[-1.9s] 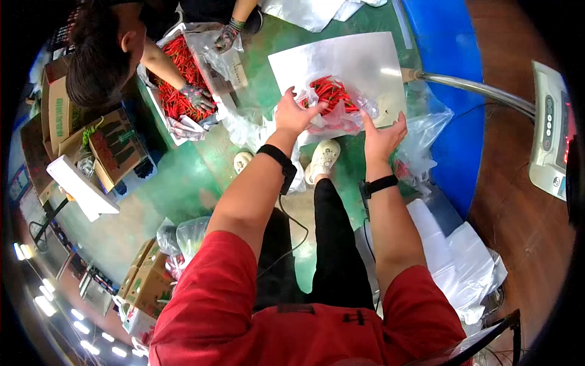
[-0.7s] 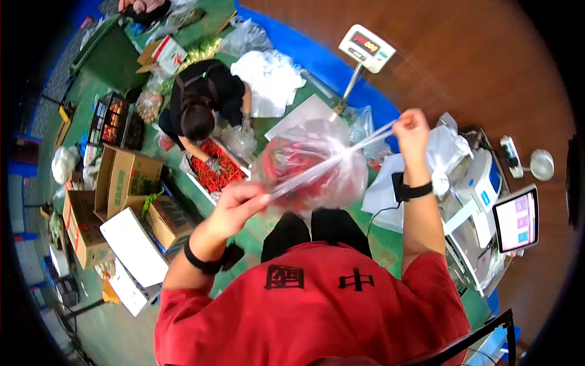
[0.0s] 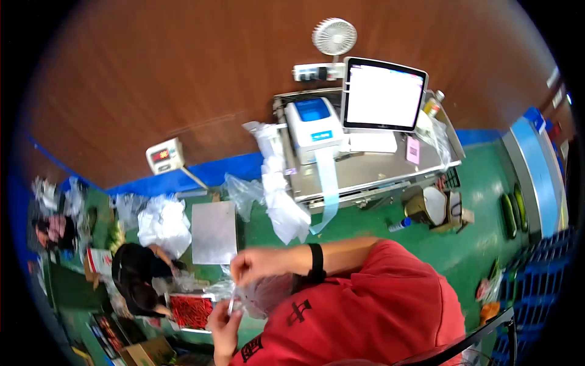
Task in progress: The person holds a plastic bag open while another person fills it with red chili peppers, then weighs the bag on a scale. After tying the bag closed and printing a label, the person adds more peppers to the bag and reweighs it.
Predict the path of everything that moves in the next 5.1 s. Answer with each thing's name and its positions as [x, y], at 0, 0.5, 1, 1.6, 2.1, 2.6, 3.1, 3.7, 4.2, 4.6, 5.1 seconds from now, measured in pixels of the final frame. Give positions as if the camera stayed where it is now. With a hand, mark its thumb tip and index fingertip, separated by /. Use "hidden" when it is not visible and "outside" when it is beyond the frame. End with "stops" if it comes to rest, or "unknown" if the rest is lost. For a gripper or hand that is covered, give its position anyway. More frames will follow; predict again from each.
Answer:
clear bag of red chilies with tied handles: [265, 293] [288, 297] [264, 286] [235, 299] [248, 300] [253, 302] [257, 307] [271, 332] outside outside outside
small white label sticker: hidden hidden hidden hidden hidden hidden [318, 154] [319, 274] outside outside hidden
left hand: [238, 309]/[235, 300] [259, 298]/[253, 294] [232, 280]/[243, 279] [212, 292]/[219, 287] [219, 311]/[226, 305] [226, 312]/[233, 305] [229, 317]/[234, 310] outside/[259, 355] outside outside outside
right hand: [244, 280]/[237, 276] [281, 291]/[274, 285] [297, 222]/[296, 207] [332, 171]/[334, 164] [331, 167]/[330, 166] [338, 182]/[338, 181] [325, 147]/[324, 149] [272, 308]/[270, 306] [298, 336]/[301, 335] [293, 299]/[295, 296] [166, 288]/[173, 285]

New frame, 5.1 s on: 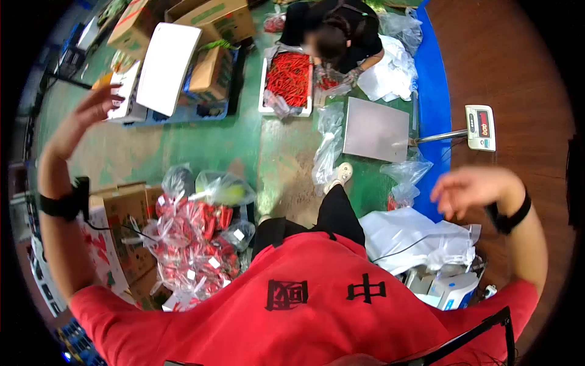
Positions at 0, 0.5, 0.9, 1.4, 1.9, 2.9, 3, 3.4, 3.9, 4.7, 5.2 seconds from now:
open clear bag of red chilies: [330, 84] [330, 84] [330, 84] [330, 84] [332, 79] [335, 110] [328, 108] [306, 102] [303, 97] stops
left hand: [112, 101]/[119, 81] [406, 104]/[418, 99] [371, 71]/[378, 62] [327, 96]/[336, 93] [316, 103]/[317, 102] [297, 110]/[301, 110] [301, 103]/[306, 106] [278, 97]/[282, 99] [274, 95]/[277, 94] [275, 99]/[276, 101] [278, 99]/[269, 96]
right hand: [446, 202]/[437, 199] [374, 110]/[373, 112] [355, 107]/[359, 112] [336, 86]/[350, 95] [341, 87]/[339, 89] [364, 114]/[362, 115] [355, 116]/[355, 118] [333, 107]/[334, 110] [335, 102]/[333, 105] stops

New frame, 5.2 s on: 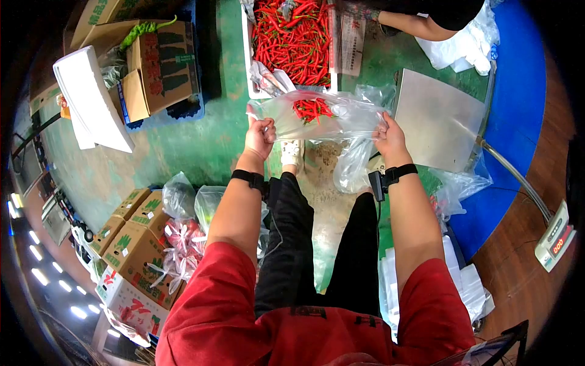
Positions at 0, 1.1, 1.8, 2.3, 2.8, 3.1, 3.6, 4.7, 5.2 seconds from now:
open clear bag of red chilies: [315, 113] [335, 130] [343, 137] [344, 135] [335, 135] [334, 132] [332, 126] [328, 122] [327, 118]
left hand: [267, 120]/[253, 103] [300, 147]/[292, 113] [298, 153]/[277, 131] [300, 147]/[279, 126] [292, 144]/[273, 124] [289, 141]/[269, 123] [287, 134]/[267, 112] [283, 128]/[264, 107] [278, 126]/[260, 105]
right hand: [385, 110]/[380, 113] [384, 121]/[381, 123] [397, 133]/[395, 136] [395, 132]/[394, 135] [386, 132]/[387, 135] [386, 131]/[387, 135] [393, 121]/[392, 129] [395, 114]/[388, 107] [384, 105]/[387, 95]

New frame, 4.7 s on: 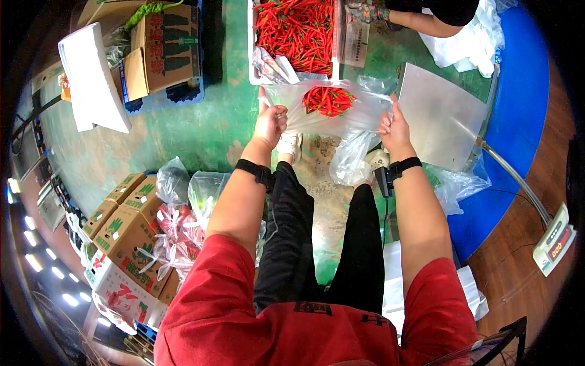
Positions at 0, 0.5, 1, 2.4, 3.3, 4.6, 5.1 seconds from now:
open clear bag of red chilies: [328, 105] [327, 102] [326, 102] [325, 100] [339, 97] [445, 144] [438, 138]
left hand: [282, 108]/[263, 88] [276, 106]/[260, 86] [275, 108]/[260, 88] [277, 105]/[261, 85] [296, 116]/[281, 82] [404, 138]/[395, 114] [406, 134]/[401, 135]
right hand: [396, 101]/[389, 95] [385, 91]/[389, 83] [382, 93]/[386, 85] [380, 94]/[385, 86] [400, 106]/[392, 105] [462, 167]/[468, 168] [455, 166]/[454, 166]

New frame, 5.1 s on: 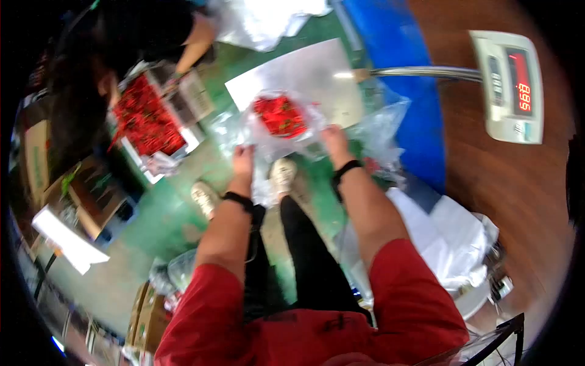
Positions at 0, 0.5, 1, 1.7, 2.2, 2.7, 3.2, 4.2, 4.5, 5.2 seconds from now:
open clear bag of red chilies: [282, 121] [270, 118] [265, 116] [264, 117] [265, 118] [264, 117] [264, 119] [288, 118] stops
left hand: [249, 145]/[249, 147] [211, 136]/[203, 121] stops
right hand: [322, 128]/[324, 127] [339, 98]/[330, 93] [319, 93]/[318, 84] [316, 96]/[315, 87] [315, 97]/[316, 87] [313, 97]/[314, 87] [312, 95]/[317, 84] [343, 112]/[342, 104] [330, 119]/[343, 108] [290, 128]/[295, 117]

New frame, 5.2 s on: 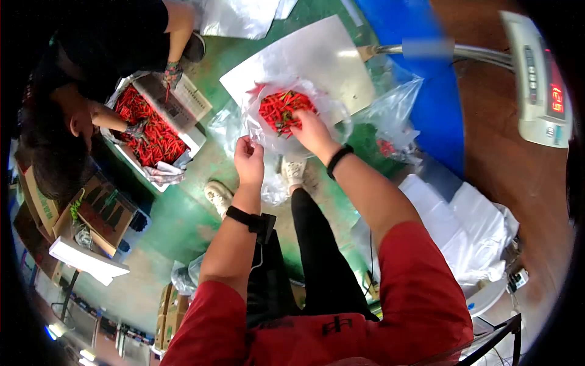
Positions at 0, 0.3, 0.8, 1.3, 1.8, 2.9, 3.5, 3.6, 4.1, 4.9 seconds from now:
thin clear plastic bag: [227, 124] [227, 124] [227, 124] [224, 123] [171, 142] [170, 140] [179, 133] [187, 129] [197, 138] [207, 127]
handful of red chilies: hidden hidden hidden [318, 99] [300, 145] [179, 152] [206, 116] [207, 112] [200, 120] [217, 117]
left hand: [259, 142]/[255, 135] [247, 153]/[243, 146] [244, 157]/[232, 143] [215, 129]/[208, 130] [148, 181]/[140, 189] [164, 159]/[165, 157] [193, 190]/[193, 182] [210, 199]/[210, 190] [190, 179]/[180, 170] [265, 162]/[259, 151]
right hand: [293, 126]/[297, 113] [271, 118]/[280, 89] [280, 105]/[285, 96] [307, 107]/[312, 99] [295, 141]/[307, 130] [179, 160]/[179, 155] [203, 107]/[195, 110] [198, 104]/[195, 105] [236, 155]/[238, 141] [549, 138]/[541, 124]

